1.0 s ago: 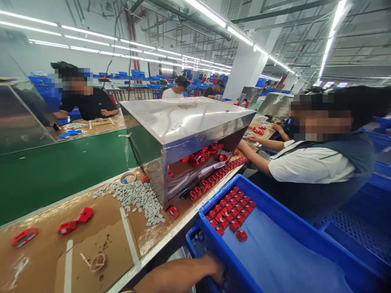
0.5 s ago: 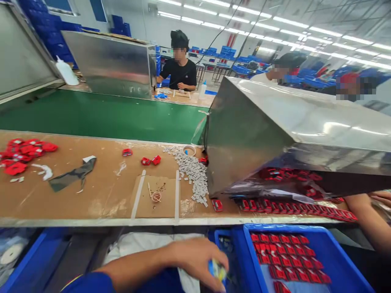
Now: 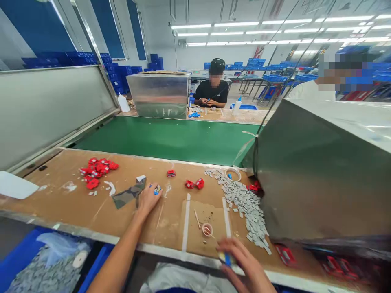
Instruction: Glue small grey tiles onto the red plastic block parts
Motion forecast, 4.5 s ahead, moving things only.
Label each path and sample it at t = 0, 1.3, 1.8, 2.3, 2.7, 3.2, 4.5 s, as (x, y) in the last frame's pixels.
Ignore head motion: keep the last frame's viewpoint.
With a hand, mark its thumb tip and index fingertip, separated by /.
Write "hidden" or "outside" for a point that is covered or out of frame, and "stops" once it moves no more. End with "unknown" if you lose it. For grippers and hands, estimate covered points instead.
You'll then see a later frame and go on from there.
red plastic block with windows: (171, 173) (173, 172) (173, 200) (185, 228) (194, 235) (193, 234) (196, 240)
thin wooden glue stick: (210, 234) (210, 234) (210, 234) (210, 234) (210, 231) (211, 224) (203, 235)
handful of grey, yellow and blue parts: (157, 190) (159, 171) stops
left hand: (159, 189)/(159, 186) (172, 174)/(174, 170) (169, 196)/(172, 195) (187, 228)/(188, 224) (199, 238)/(196, 232) (199, 238)/(196, 232) (201, 245)/(199, 238)

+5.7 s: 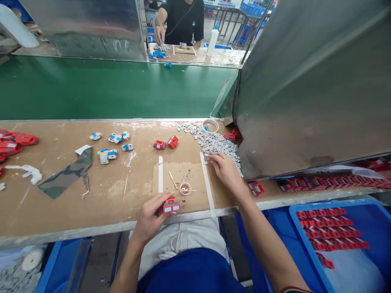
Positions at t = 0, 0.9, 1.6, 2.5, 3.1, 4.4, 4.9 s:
red plastic block with windows: (171, 206) (171, 210) (168, 212) (175, 217) (180, 223) (176, 226) (180, 223)
small grey tile: hidden hidden hidden (181, 213) (184, 227) hidden hidden
left hand: (173, 208)/(175, 196) (174, 213)/(175, 196) (169, 215)/(172, 199) (179, 220)/(180, 207) (182, 226)/(185, 215) (177, 237)/(185, 224) unknown
right hand: (212, 161)/(206, 160) (216, 174)/(212, 178) (213, 173)/(212, 176) (181, 211)/(184, 219) (186, 220)/(184, 228) unknown

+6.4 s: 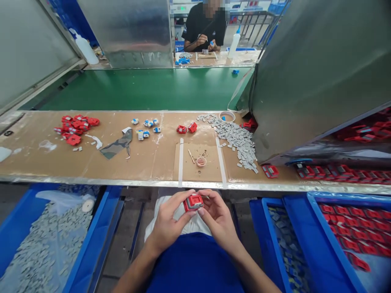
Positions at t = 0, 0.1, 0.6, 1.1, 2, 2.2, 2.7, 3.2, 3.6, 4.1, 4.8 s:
red plastic block with windows: (194, 202) (192, 201) (194, 192) (195, 204) (189, 174) stops
thin wooden glue stick: (205, 160) (205, 160) (205, 160) (205, 160) (205, 160) (205, 160) (209, 156) (200, 163) (196, 166) stops
left hand: (194, 209)/(195, 192) (193, 210)/(196, 192) (196, 194)/(202, 187) (196, 209)/(203, 203) (189, 178)/(192, 169) (190, 175)/(192, 165) (190, 175)/(191, 166) (189, 177)/(191, 168) stops
right hand: (199, 207)/(197, 195) (198, 206)/(195, 200) (198, 191)/(201, 196) (201, 209)/(199, 211) (212, 169)/(213, 165) (210, 162)/(205, 160) (211, 155)/(212, 157) (205, 165)/(206, 163) (200, 167)/(202, 166) (199, 166)/(200, 166) (203, 165)/(201, 166)

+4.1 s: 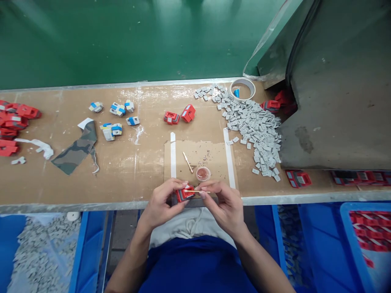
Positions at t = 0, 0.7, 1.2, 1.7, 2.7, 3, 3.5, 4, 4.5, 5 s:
red plastic block with windows: (185, 194) (185, 194) (185, 194) (184, 193) (181, 136) (180, 116) (187, 128) (188, 130) (186, 136) (191, 135)
thin wooden glue stick: (194, 191) (199, 194) (199, 195) (213, 178) (208, 175) stops
grey, yellow and blue block part: (133, 121) (133, 121) (133, 121) hidden (144, 108) (208, 110) (206, 123) (200, 126) (194, 131) (193, 125)
right hand: (200, 193)/(202, 196) (205, 194)/(203, 201) (204, 196)/(204, 202) (220, 182)/(218, 184) (143, 115)/(134, 108) (216, 106)/(204, 102) (209, 124)/(201, 114) (202, 130)/(198, 124) (196, 132)/(193, 134) (193, 140)/(190, 115)

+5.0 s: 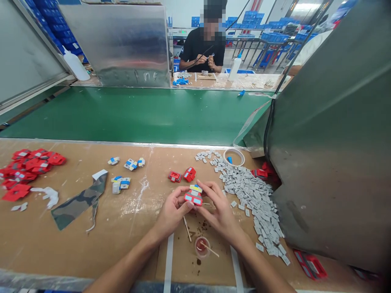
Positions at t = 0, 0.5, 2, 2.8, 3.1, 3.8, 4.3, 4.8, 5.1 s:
red plastic block with windows: (194, 199) (195, 205) (202, 210) (200, 216) (201, 219) (198, 227) (197, 223) (197, 215) (203, 226)
grey, yellow and blue block part: (195, 190) (196, 193) (205, 197) (202, 202) (203, 204) (200, 211) (199, 208) (197, 201) (204, 210)
left hand: (195, 202)/(195, 191) (192, 206)/(194, 188) (197, 210)/(199, 192) (196, 214)/(197, 196) (193, 216)/(197, 198) (191, 223)/(198, 204) (193, 221)/(197, 200) (186, 211)/(199, 194) (198, 232)/(201, 205)
right hand: (195, 204)/(193, 181) (198, 206)/(195, 189) (209, 216)/(205, 195) (204, 221)/(205, 198) (206, 225)/(206, 199) (202, 230)/(204, 206) (201, 226)/(202, 202) (198, 221)/(195, 200) (194, 240)/(203, 193)

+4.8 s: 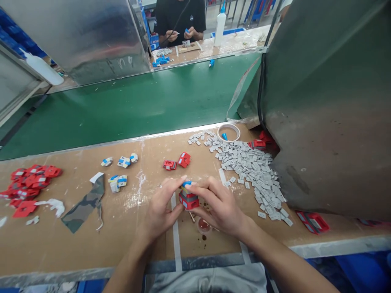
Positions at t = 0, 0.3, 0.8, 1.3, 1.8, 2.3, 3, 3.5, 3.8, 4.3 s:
red plastic block with windows: (189, 200) (195, 210) (194, 215) (198, 219) (194, 221) (195, 222) (194, 225) (194, 211) (191, 198) (187, 198)
grey, yellow and blue block part: (186, 187) (193, 195) (192, 203) (196, 203) (192, 206) (194, 207) (192, 211) (193, 196) (187, 188) (183, 189)
left hand: (181, 197)/(189, 179) (193, 216)/(192, 190) (193, 232)/(191, 199) (194, 237)/(192, 204) (189, 230)/(185, 204) (197, 233)/(190, 205) (198, 234)/(191, 206) (195, 223)/(189, 193) (187, 202)/(189, 186) (184, 199)/(186, 181)
right hand: (190, 206)/(183, 187) (186, 225)/(189, 179) (186, 226)/(184, 189) (187, 242)/(187, 184) (185, 247)/(183, 194) (189, 252)/(183, 196) (184, 250)/(180, 199) (184, 229)/(179, 184) (189, 207)/(181, 178) (192, 204)/(184, 177)

